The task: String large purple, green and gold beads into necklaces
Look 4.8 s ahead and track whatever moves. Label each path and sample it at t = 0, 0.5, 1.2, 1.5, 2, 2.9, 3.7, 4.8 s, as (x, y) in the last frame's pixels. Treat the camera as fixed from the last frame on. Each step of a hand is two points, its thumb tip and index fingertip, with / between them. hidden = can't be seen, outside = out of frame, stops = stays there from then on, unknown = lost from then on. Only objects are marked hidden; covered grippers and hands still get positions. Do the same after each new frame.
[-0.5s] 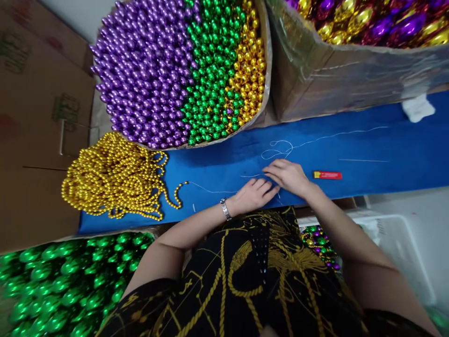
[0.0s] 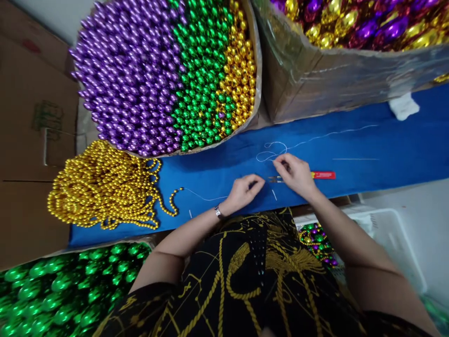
long white thread: (274, 153) (270, 156) (266, 155) (263, 158) (258, 159) (254, 162) (256, 161) (274, 152)
left hand: (265, 182)/(265, 186) (252, 162)/(252, 163) (258, 168)/(255, 172) (258, 172)/(256, 176) (252, 171)/(253, 169) (250, 170)/(249, 174) (247, 172)/(250, 175) (223, 176)/(225, 179)
right hand: (273, 163)/(273, 165) (258, 175)/(257, 177) (264, 171)/(257, 165) (261, 173)/(260, 174) (252, 171)/(247, 164) (253, 173)/(247, 167) (268, 145)/(269, 149) (229, 178)/(218, 168)

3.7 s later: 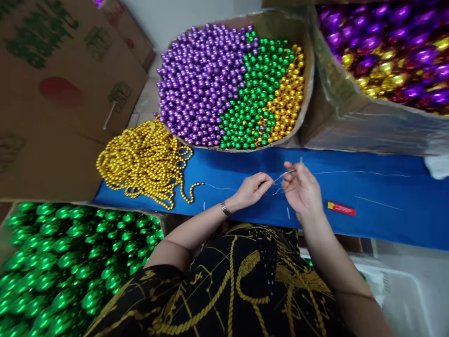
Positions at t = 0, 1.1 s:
long white thread: (284, 175) (305, 172)
left hand: (273, 183)/(274, 187) (248, 180)/(249, 183)
right hand: (303, 163)/(300, 168) (254, 183)/(247, 171)

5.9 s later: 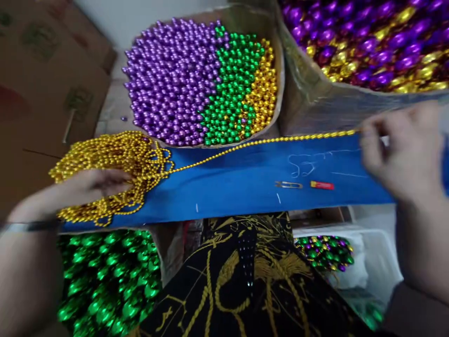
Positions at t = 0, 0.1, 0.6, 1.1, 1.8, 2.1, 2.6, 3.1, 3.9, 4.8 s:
long gold bead strand: (112, 168) (113, 170) (116, 175) (147, 169) (124, 172) (107, 175) (115, 171) stops
short gold bead strand: hidden hidden hidden hidden hidden hidden (248, 181) (238, 201) (245, 203) (238, 204)
long white thread: (303, 166) (303, 166) (300, 165) (315, 157) (303, 157) (299, 165) (298, 163) (296, 166) stops
left hand: (129, 186)/(128, 181) (177, 188)/(177, 182) (288, 165)/(284, 169) (268, 155)/(261, 161) (276, 175)/(273, 180) (273, 178)/(273, 183) (193, 190)/(197, 187) (194, 208)/(196, 207) stops

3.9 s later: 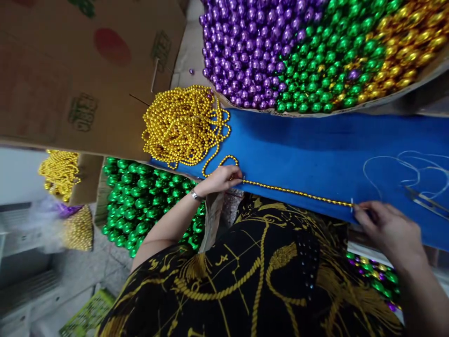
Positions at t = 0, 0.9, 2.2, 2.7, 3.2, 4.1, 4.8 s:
long gold bead strand: (184, 126) (192, 126) (180, 125) (169, 123) (172, 123) (210, 122) (185, 122)
short gold bead strand: (297, 193) (288, 191) (327, 165) (348, 163) (363, 160) stops
long white thread: (407, 168) (410, 172) outside (346, 148) (433, 166) outside (422, 151)
left hand: (243, 180)/(241, 180) (241, 180)/(240, 180) (274, 167)/(273, 169) (265, 158)/(264, 158) (291, 156)/(284, 156) (287, 155)/(283, 158) (235, 145)/(231, 143)
right hand: (357, 209)/(359, 209) (355, 206)/(354, 210) (373, 166)/(368, 155) (365, 148)/(365, 153) (289, 163)/(289, 162) outside (370, 150)/(360, 152)

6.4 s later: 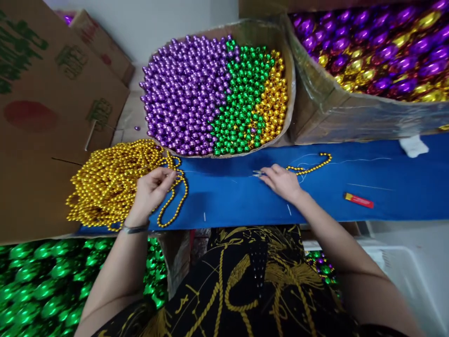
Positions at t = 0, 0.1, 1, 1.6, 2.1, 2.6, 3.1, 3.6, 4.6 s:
metal thread snips: (261, 174) (282, 166) (308, 172) (326, 177) (265, 192) (265, 192) (263, 192) (273, 191) (269, 192)
long gold bead strand: (116, 183) (117, 183) (125, 185) stops
long white thread: (295, 161) (302, 157) (295, 183) (282, 183) (280, 190) (262, 194) (261, 192) (264, 191) (263, 183)
left hand: (181, 175)/(180, 178) (194, 174)/(193, 177) (281, 182)/(276, 188) (234, 191)/(231, 198) (237, 191)/(236, 200) (229, 190)/(233, 197) (229, 194)/(232, 200) (226, 193)/(230, 199) (258, 189)/(257, 189)
right hand: (263, 176)/(264, 170) (274, 173)/(274, 163) (269, 196)/(257, 189) (322, 177)/(320, 165) (266, 196)/(265, 187) (267, 194)/(266, 187) (265, 195)/(265, 186) (273, 195)/(271, 184) (271, 195)/(272, 188)

